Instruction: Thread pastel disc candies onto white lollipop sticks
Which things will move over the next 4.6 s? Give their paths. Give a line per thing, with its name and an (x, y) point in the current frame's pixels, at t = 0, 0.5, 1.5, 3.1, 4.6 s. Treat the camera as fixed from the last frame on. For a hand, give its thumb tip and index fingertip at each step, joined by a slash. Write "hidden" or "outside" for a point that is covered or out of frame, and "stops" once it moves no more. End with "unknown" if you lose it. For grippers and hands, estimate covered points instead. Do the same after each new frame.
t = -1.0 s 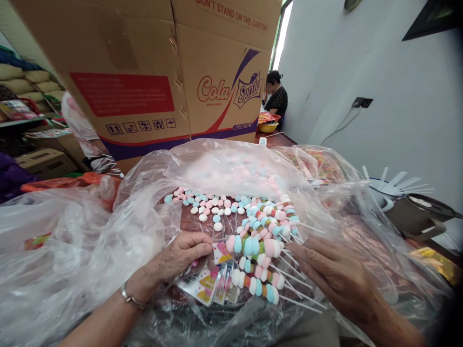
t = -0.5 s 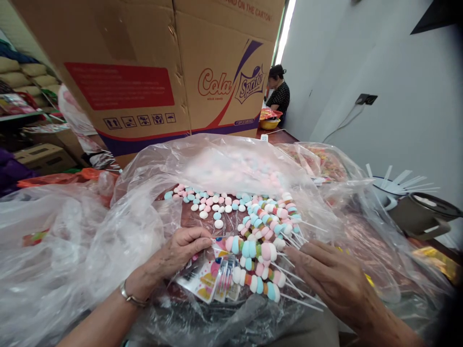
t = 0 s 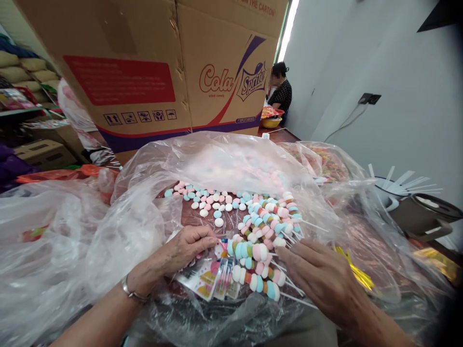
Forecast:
pastel candy skewer on white stick: (245, 250) (244, 252) (241, 245) (244, 251) (225, 235)
clear printed candy wrapper: (220, 249) (218, 248) (217, 246) hidden (229, 244)
right hand: (289, 260)/(274, 252) (283, 256)/(272, 260) (276, 252)/(270, 266) (255, 261)/(263, 281) (234, 261)/(241, 284)

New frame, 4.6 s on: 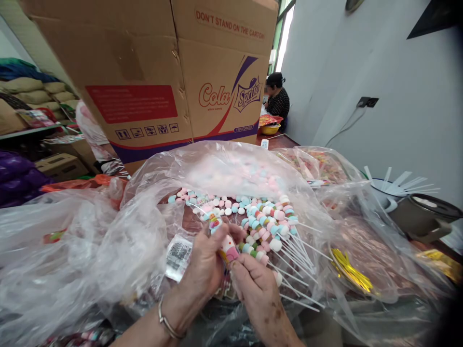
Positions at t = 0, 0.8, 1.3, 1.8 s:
pastel candy skewer on white stick: (220, 234) (209, 228) (207, 229) (192, 273)
clear printed candy wrapper: (224, 242) (211, 233) (208, 230) (194, 273)
left hand: (229, 220)/(225, 220) (227, 214)/(216, 232) (227, 221)/(220, 223) (227, 267)/(222, 256)
right hand: (228, 258)/(236, 281) (231, 268)/(229, 287) (231, 248)/(222, 250) (230, 266)/(228, 268)

